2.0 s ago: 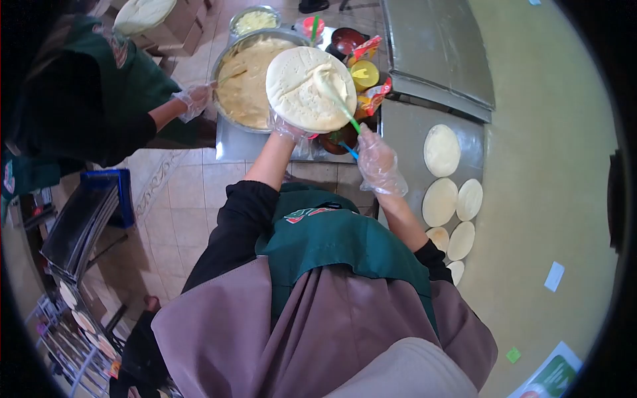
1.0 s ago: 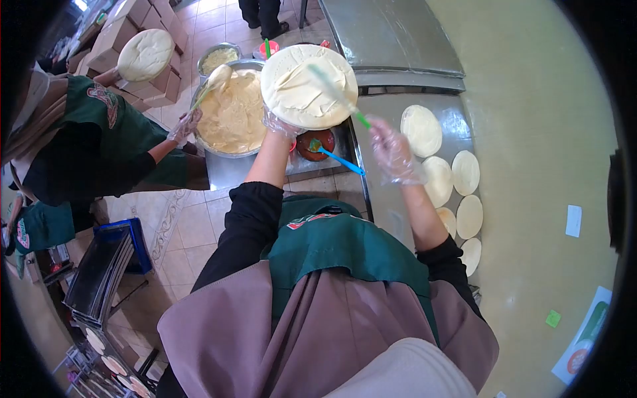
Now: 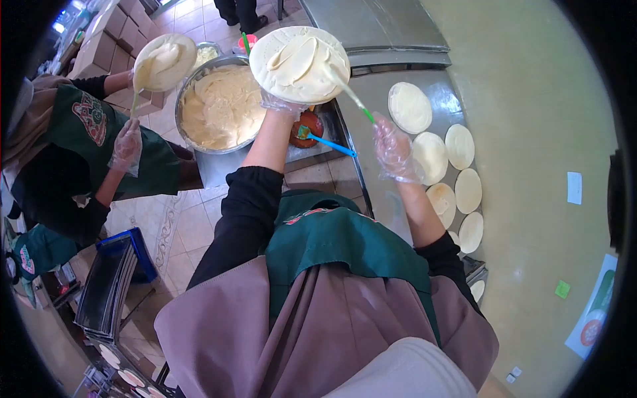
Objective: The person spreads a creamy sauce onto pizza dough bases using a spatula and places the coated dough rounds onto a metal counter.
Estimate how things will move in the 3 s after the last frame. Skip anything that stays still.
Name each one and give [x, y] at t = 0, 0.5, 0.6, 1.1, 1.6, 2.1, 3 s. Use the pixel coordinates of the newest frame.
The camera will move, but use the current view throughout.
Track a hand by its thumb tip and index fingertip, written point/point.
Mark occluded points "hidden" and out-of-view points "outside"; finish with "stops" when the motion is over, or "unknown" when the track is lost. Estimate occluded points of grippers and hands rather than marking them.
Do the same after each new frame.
round pizza base: [300, 65] [309, 57] [308, 59] [322, 60] [327, 56] [324, 57] [328, 77]
green spatula: [351, 95] [362, 87] [351, 102] [366, 100] [378, 88] [378, 89] [321, 116]
left hand: [269, 60]/[295, 43] [274, 57]/[302, 38] [273, 57]/[301, 38] [284, 57]/[310, 39] [285, 54]/[312, 37] [280, 58]/[305, 38] [290, 67]/[314, 48]
right hand: [379, 128]/[377, 118] [386, 126]/[386, 116] [377, 140]/[376, 130] [387, 137]/[387, 128] [393, 131]/[394, 123] [392, 133]/[393, 125] [358, 143]/[357, 136]

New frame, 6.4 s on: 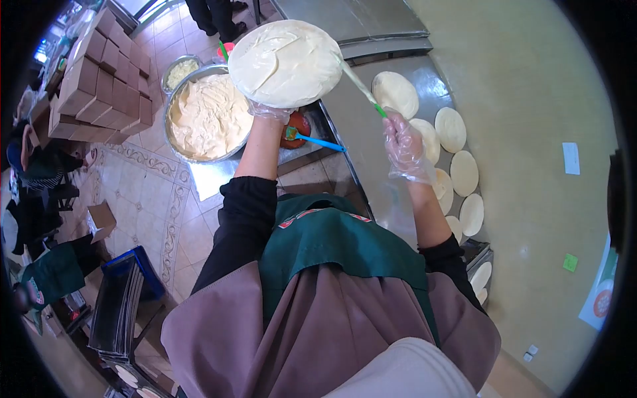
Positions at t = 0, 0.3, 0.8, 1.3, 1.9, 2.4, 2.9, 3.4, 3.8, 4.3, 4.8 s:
round pizza base: [286, 64] [278, 60] [281, 55] [291, 52] [289, 55] [300, 53] [297, 58] [303, 65] [320, 74] [327, 78] [329, 78]
green spatula: [362, 88] [334, 117] [329, 119] [355, 100] [341, 120] [374, 91] [367, 95] [349, 78] [313, 77] [322, 67] [353, 75]
left hand: [250, 67]/[275, 50] [248, 61]/[271, 43] [248, 56]/[273, 38] [257, 54]/[280, 36] [261, 54]/[284, 37] [250, 60]/[274, 41] [257, 61]/[281, 44] [274, 65]/[298, 49] [279, 63]/[305, 52] [282, 67]/[306, 54] [290, 64]/[314, 54]
right hand: [387, 123]/[386, 114] [370, 144]/[367, 136] [370, 146]/[364, 135] [380, 134]/[380, 125] [377, 148]/[376, 139] [397, 129]/[396, 121] [385, 138]/[387, 128] [377, 120]/[376, 113] [351, 104]/[348, 99] [358, 96]/[357, 91] [378, 108]/[377, 106]

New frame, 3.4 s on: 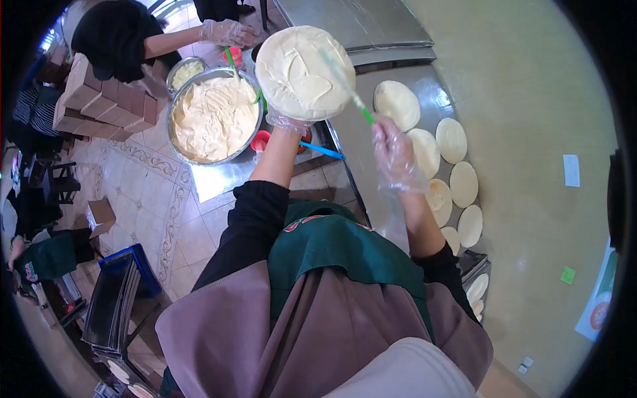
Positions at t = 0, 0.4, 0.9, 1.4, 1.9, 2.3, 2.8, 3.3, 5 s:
round pizza base: [305, 74] [320, 83] [327, 88] [329, 87] [331, 88] [326, 86] [323, 84] [356, 81] hidden
green spatula: [348, 89] [313, 86] [322, 77] [352, 85] [365, 90] [331, 135] [345, 138] [408, 130] [456, 228]
left hand: [276, 73]/[300, 57] [281, 71]/[306, 60] [284, 75]/[308, 63] [291, 72]/[315, 63] [294, 72]/[319, 63] [292, 69]/[316, 58] [286, 71]/[307, 57] [325, 67]/[352, 57] unknown
right hand: [374, 131]/[374, 124] [349, 114]/[347, 109] [357, 107]/[356, 101] [376, 119]/[376, 117] [386, 129]/[386, 122] [367, 162]/[366, 152] [381, 168]/[380, 159] [419, 168]/[420, 163] [433, 257]/[438, 254]

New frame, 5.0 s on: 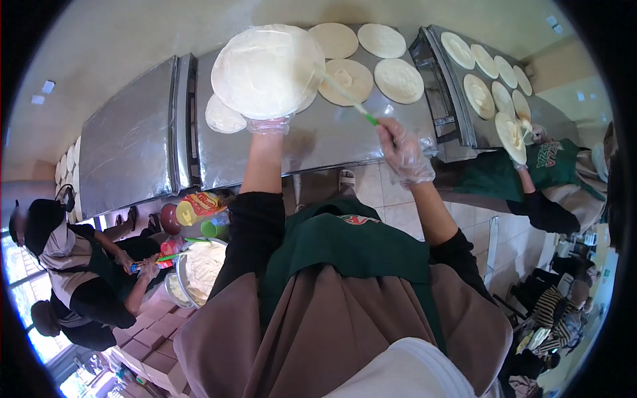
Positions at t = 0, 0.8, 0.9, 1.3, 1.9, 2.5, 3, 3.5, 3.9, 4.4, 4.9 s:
round pizza base: hidden hidden hidden hidden [312, 44] [338, 72] [338, 74] [336, 74] [339, 84] [259, 91] [221, 69]
green spatula: [348, 97] [397, 67] [390, 83] [407, 56] [388, 62] [341, 50] [344, 52] [356, 40] [324, 82] [336, 44] [328, 48]
right hand: [376, 135]/[375, 128] [430, 95]/[428, 91] [426, 108]/[424, 104] [434, 89]/[430, 85] [418, 92]/[413, 90] [373, 64]/[372, 64] [374, 65]/[375, 64] [384, 56]/[383, 55] [363, 84]/[359, 82] [362, 62]/[358, 64] [345, 66]/[343, 70]

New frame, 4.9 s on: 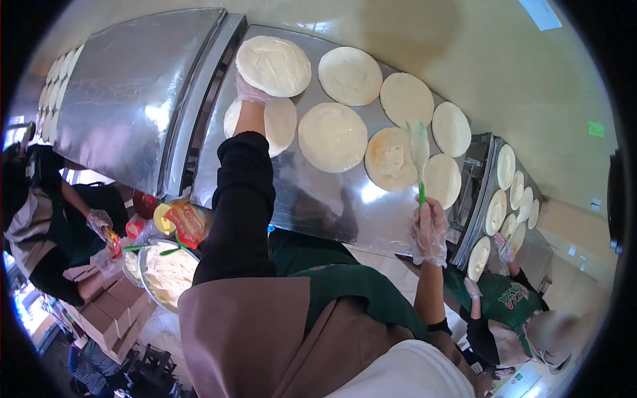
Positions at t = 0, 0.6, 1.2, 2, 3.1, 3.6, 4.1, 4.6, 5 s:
round pizza base: [273, 67] [279, 55] stops
round pizza base: [349, 76] [349, 76] [351, 74] [311, 222] hidden hidden hidden hidden hidden
green spatula: [420, 162] [408, 157] [432, 177] [351, 223] [190, 324] [204, 297] [204, 301] [190, 319] [178, 318]
left hand: [241, 59]/[261, 44] [234, 48]/[244, 60] [332, 60]/[329, 63] [265, 233]/[281, 197] unknown
right hand: [423, 204]/[416, 201] [414, 194]/[408, 192] [432, 216]/[426, 212] [392, 241]/[389, 233] [196, 322]/[196, 315] [207, 292]/[206, 285] [207, 297]/[210, 294] [200, 319]/[201, 315] [197, 321]/[193, 316]

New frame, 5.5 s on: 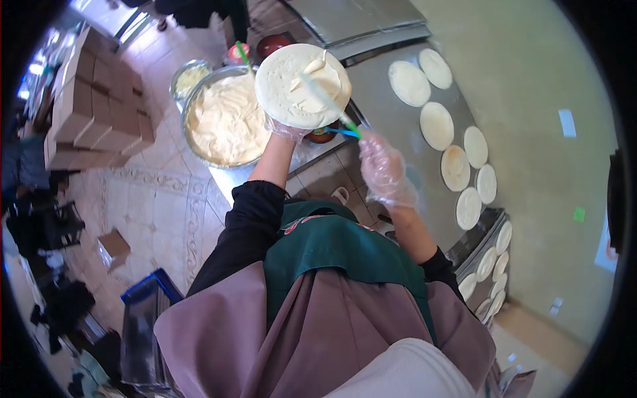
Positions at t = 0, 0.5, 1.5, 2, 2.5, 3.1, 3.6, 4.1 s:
round pizza base: hidden [397, 103] [480, 139] [488, 135] [486, 131] [490, 138] [488, 144] [491, 151]
green spatula: [333, 105] [394, 132] [492, 163] [498, 164] [498, 169] [501, 164] stops
right hand: [365, 145]/[362, 132] [418, 169]/[418, 160] [490, 190]/[492, 187] [493, 193]/[496, 187] [493, 194]/[497, 186] [494, 194]/[496, 189] [494, 194]/[497, 188] [499, 187]/[500, 183]

